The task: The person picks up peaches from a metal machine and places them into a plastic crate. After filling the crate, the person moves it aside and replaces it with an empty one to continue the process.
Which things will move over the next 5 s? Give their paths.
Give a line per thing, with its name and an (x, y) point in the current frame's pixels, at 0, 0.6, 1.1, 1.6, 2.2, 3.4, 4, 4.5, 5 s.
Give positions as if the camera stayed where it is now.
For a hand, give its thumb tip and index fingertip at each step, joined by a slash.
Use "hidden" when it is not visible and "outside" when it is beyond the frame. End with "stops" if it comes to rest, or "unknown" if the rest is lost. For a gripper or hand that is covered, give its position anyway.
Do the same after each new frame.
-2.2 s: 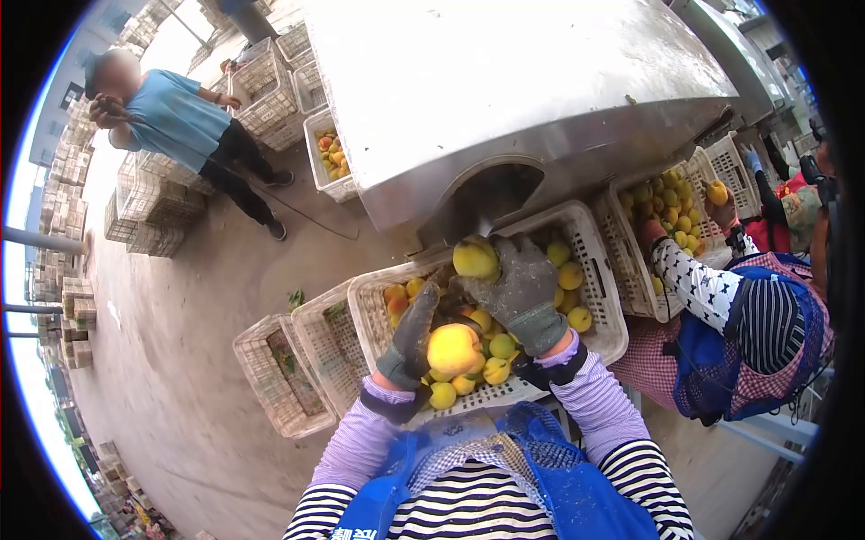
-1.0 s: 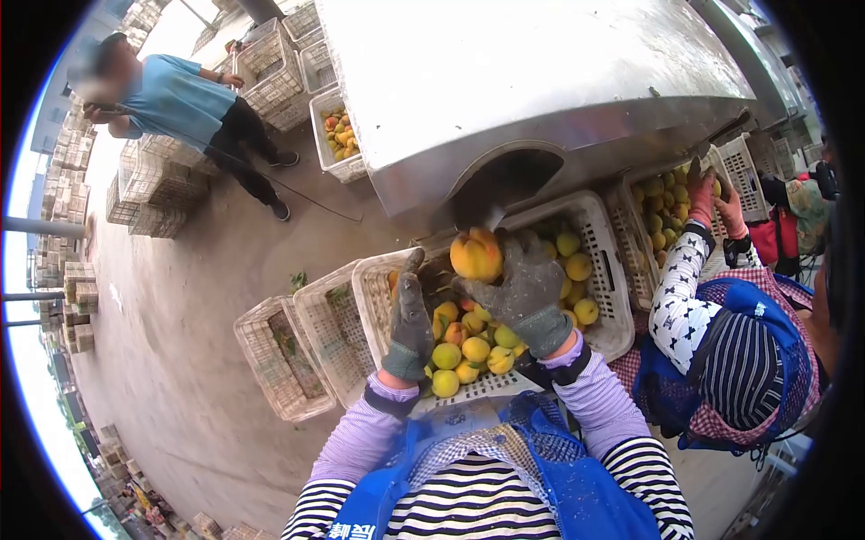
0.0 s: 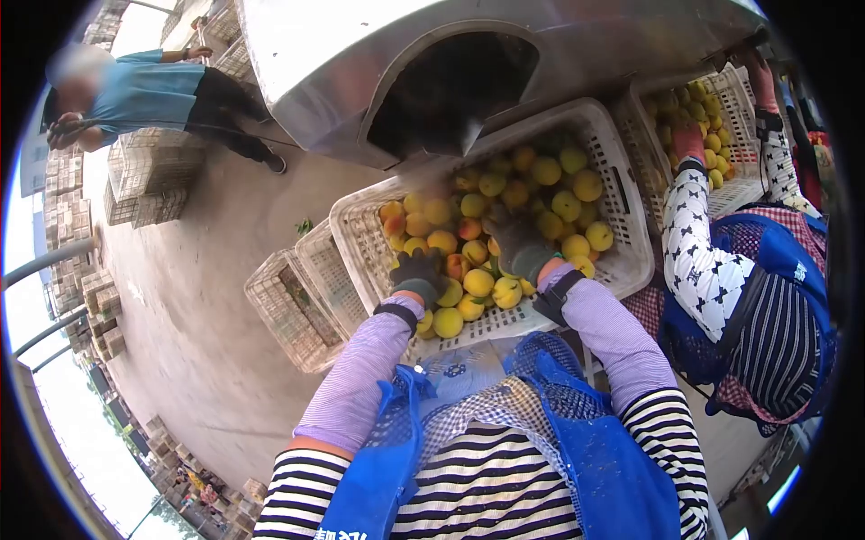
red-orange peach: hidden hidden (512, 243) (497, 215) (436, 132) hidden hidden hidden hidden
pale yellow peach: hidden hidden (458, 300) (465, 306) (426, 304) (428, 255) (453, 228) (449, 160) hidden
yellow peach: hidden hidden (468, 259) (462, 235) (424, 246) hidden hidden hidden hidden
left hand: (441, 279)/(436, 255) (445, 267)/(430, 257) (462, 250)/(480, 239) (474, 230)/(492, 204) (396, 233)/(428, 210) (400, 218)/(399, 188) (423, 242)/(426, 195) (383, 213)/(404, 198) (452, 224)/(427, 199)
right hand: (489, 246)/(480, 222) (455, 278)/(459, 267) (510, 269)/(501, 228) (460, 257)/(525, 152) (430, 154)/(448, 103) (426, 131)/(439, 94) (466, 251)/(462, 212) (437, 191)/(472, 127) (494, 202)/(490, 183)

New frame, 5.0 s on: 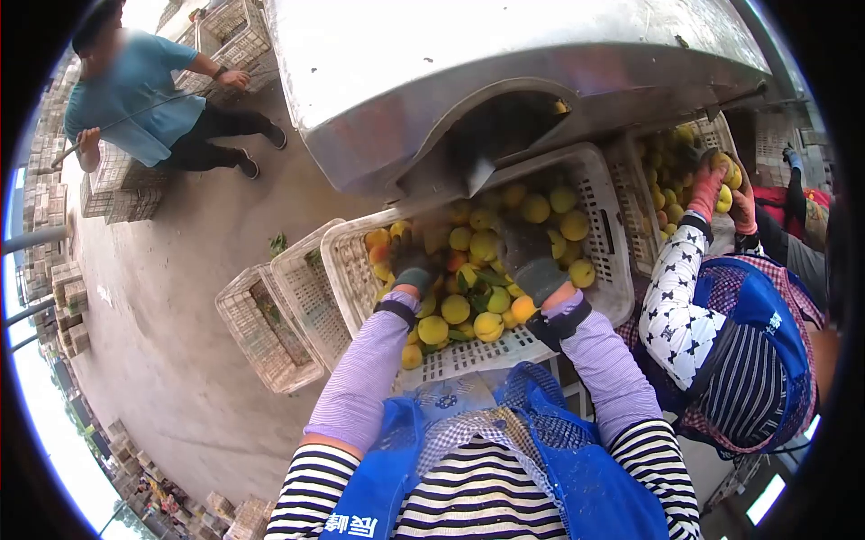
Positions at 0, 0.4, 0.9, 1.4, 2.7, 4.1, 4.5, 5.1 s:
yellow peach: hidden (483, 247) (475, 273) (481, 195) hidden hidden hidden hidden
yellow peach: hidden hidden (454, 316) (442, 292) (472, 258) hidden hidden hidden
empty white plastic crate: hidden hidden hidden hidden hidden hidden outside (124, 12)
left hand: (442, 255)/(419, 228) (458, 258)/(457, 239) (453, 275)/(465, 254) (431, 260)/(436, 229) (415, 256)/(459, 247) unknown
right hand: (492, 238)/(490, 219) (481, 255)/(478, 232) (488, 313)/(492, 240) (471, 223)/(498, 170) (459, 286)/(494, 231) (576, 330)/(574, 326) (586, 368)/(590, 363) (513, 314)/(508, 305)

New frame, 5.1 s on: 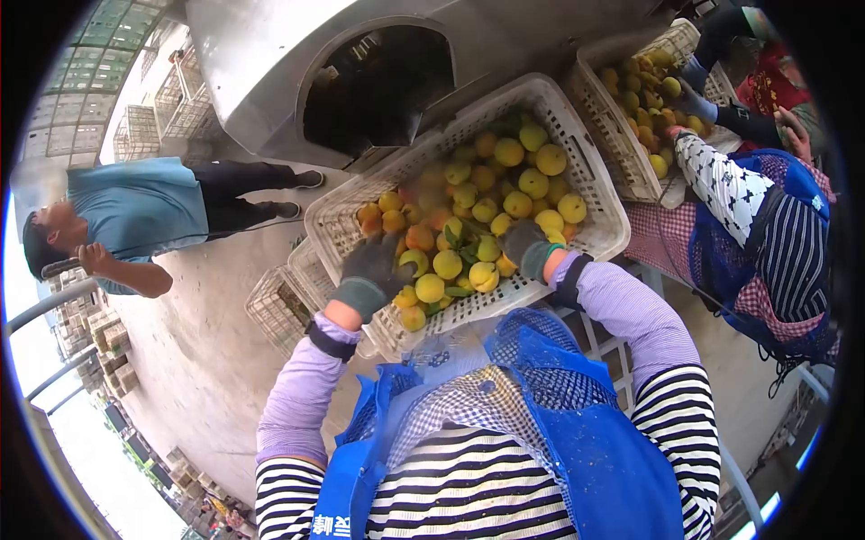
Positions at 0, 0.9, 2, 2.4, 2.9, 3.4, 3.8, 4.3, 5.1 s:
orange-yellow peach: hidden (493, 250) (408, 177) hidden hidden hidden hidden hidden hidden
golden yellow peach: hidden hidden (345, 219) (335, 235) (364, 228) (422, 171) (383, 214) (374, 222) (361, 234)
large yellow peach: hidden hidden (385, 261) (373, 277) (395, 283) (437, 225) (395, 276) (394, 308) (382, 301)
pale green-yellow peach: hidden hidden hidden (365, 229) (425, 180) (468, 132) (414, 188) (408, 225) (390, 192)
left hand: (410, 270)/(397, 230) (467, 288)/(446, 257) (366, 234)/(365, 204) (350, 251)/(356, 225) (367, 272)/(389, 221) (415, 175)/(435, 139) (374, 228)/(394, 187) (375, 255)/(391, 228) (363, 252)/(362, 203)
right hand: (513, 250)/(508, 244) (496, 270)/(481, 241) (401, 209)/(417, 148) (357, 118)/(372, 78) (437, 196)/(413, 151) (491, 185)/(456, 93) (440, 234)/(409, 133) (402, 273)/(407, 174) (389, 237)/(406, 146)

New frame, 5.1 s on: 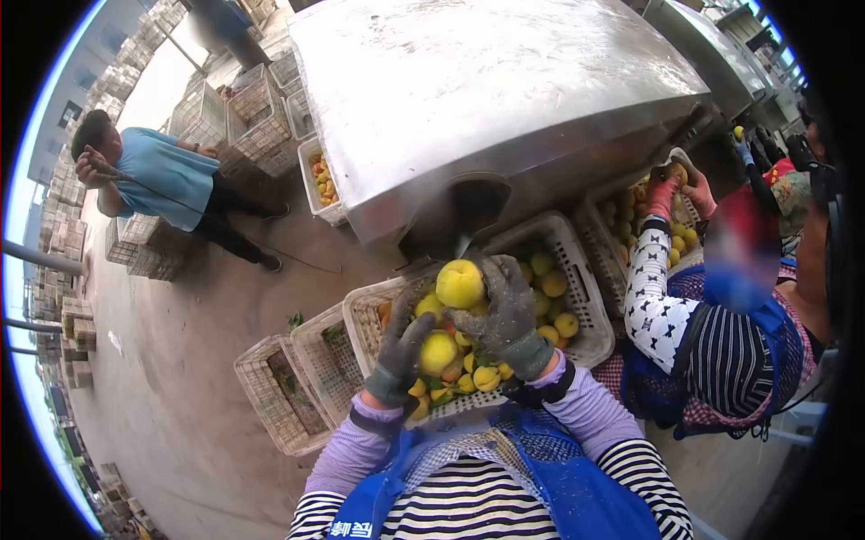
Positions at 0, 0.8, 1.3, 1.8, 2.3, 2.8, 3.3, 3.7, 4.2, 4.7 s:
large yellow peach: (437, 354) (424, 351) (437, 354) (422, 332) (443, 296) (435, 212) hidden hidden hidden hidden
yellow peach: hidden hidden hidden hidden hidden hidden hidden (480, 317) (457, 247) hidden
yellow peach: hidden hidden hidden hidden hidden hidden hidden (445, 314) (419, 299) (417, 302)
orange-yellow peach: hidden hidden hidden hidden hidden hidden hidden (453, 340) (425, 338) (416, 342)
left hand: (434, 318)/(429, 287) (392, 304)/(418, 284) (428, 317)/(433, 292) (422, 316)/(413, 292) (420, 290)/(433, 272) (438, 321)/(428, 314) (470, 353)/(471, 326) (441, 311)/(457, 312) (416, 314)/(425, 283) (421, 323)/(417, 292)
right hand: (452, 312)/(476, 258) (431, 332)/(433, 272) (441, 336)/(457, 277) (428, 242)/(449, 213) (444, 325)/(461, 268) (441, 239)/(455, 216) (473, 309)/(469, 302) (477, 325)/(478, 299) (450, 264)/(465, 227) (431, 309)/(439, 257)

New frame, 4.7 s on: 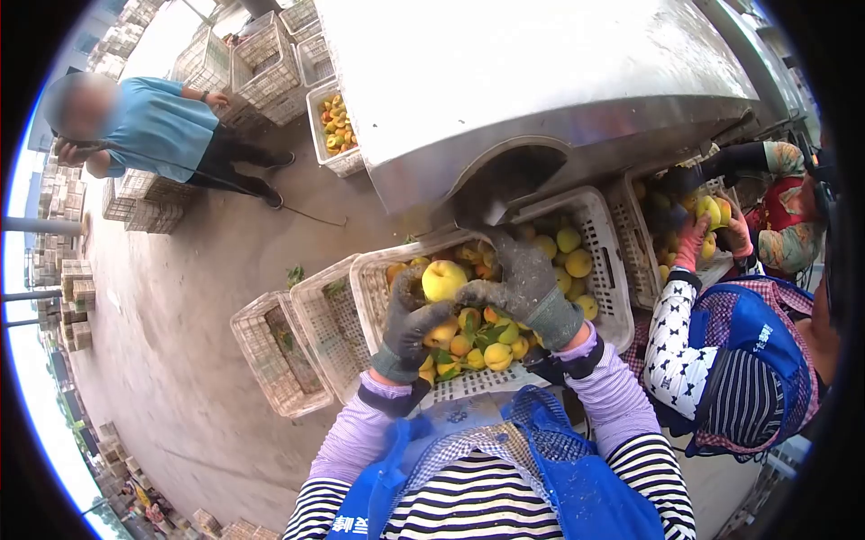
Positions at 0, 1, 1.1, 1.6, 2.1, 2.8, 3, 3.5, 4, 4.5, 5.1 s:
orange-yellow peach: (439, 328) (476, 289) (477, 288) hidden hidden hidden hidden hidden hidden hidden hidden
golden yellow peach: hidden hidden hidden hidden hidden hidden hidden (459, 287) (452, 287) (472, 312) (487, 237)
green-yellow peach: hidden hidden hidden hidden hidden hidden hidden (471, 323) (456, 329) (466, 357) (460, 323)
left hand: (448, 308)/(443, 267) (446, 283)/(454, 257) (451, 288)/(463, 271) (458, 288)/(446, 271) (483, 277)/(468, 261) (465, 303)/(456, 285) (483, 289)/(477, 270) (453, 302)/(465, 275) (455, 307)/(444, 268) (439, 297)/(477, 289) (453, 289)/(457, 260)
right hand: (460, 291)/(474, 228) (465, 318)/(484, 263) (469, 311)/(495, 259) (474, 199)/(493, 186) (500, 264)/(499, 246) (502, 283)/(500, 256) (504, 300)/(509, 265) (489, 305)/(514, 265) (461, 224)/(473, 190) (474, 344)/(475, 280) (476, 251)/(502, 215)

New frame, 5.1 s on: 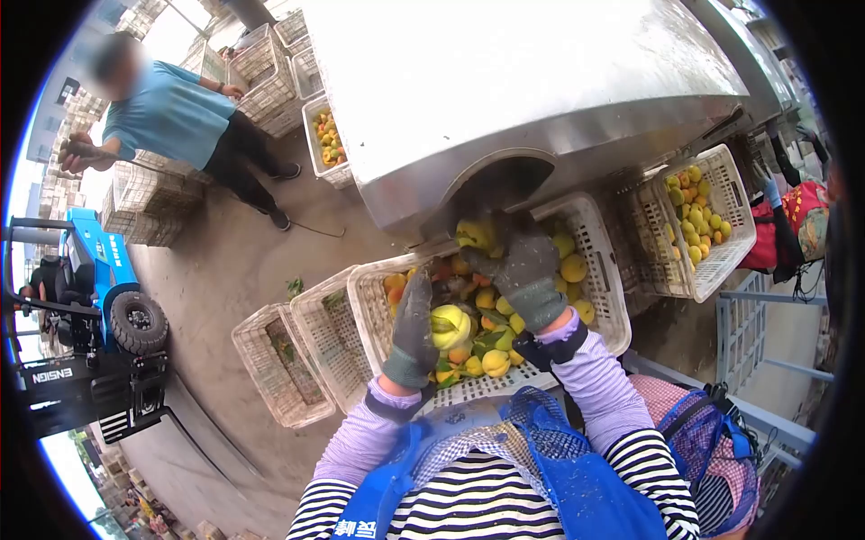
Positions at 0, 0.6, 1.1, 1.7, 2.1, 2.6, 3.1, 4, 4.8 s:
green-yellow peach: (449, 325) (460, 283) (458, 197) hidden hidden hidden hidden hidden hidden
yellow peach: hidden hidden hidden hidden hidden (463, 268) (428, 263) hidden hidden
small orange peach: hidden hidden hidden hidden hidden (465, 307) (423, 313) (427, 305) (470, 213)
left hand: (439, 289)/(444, 260) (447, 279)/(455, 258) (415, 294)/(404, 277) (435, 286)/(409, 278) (459, 288)/(438, 285) (458, 281)/(464, 252) (419, 281)/(425, 250) (406, 265)/(439, 259) (427, 261)/(447, 245)
right hand: (465, 250)/(490, 211) (457, 320)/(466, 251) (450, 210)/(468, 179) (509, 279)/(511, 258) (497, 284)/(504, 247) (491, 300)/(519, 245) (445, 205)/(468, 172) (445, 198)/(463, 172) (461, 234)/(479, 201)

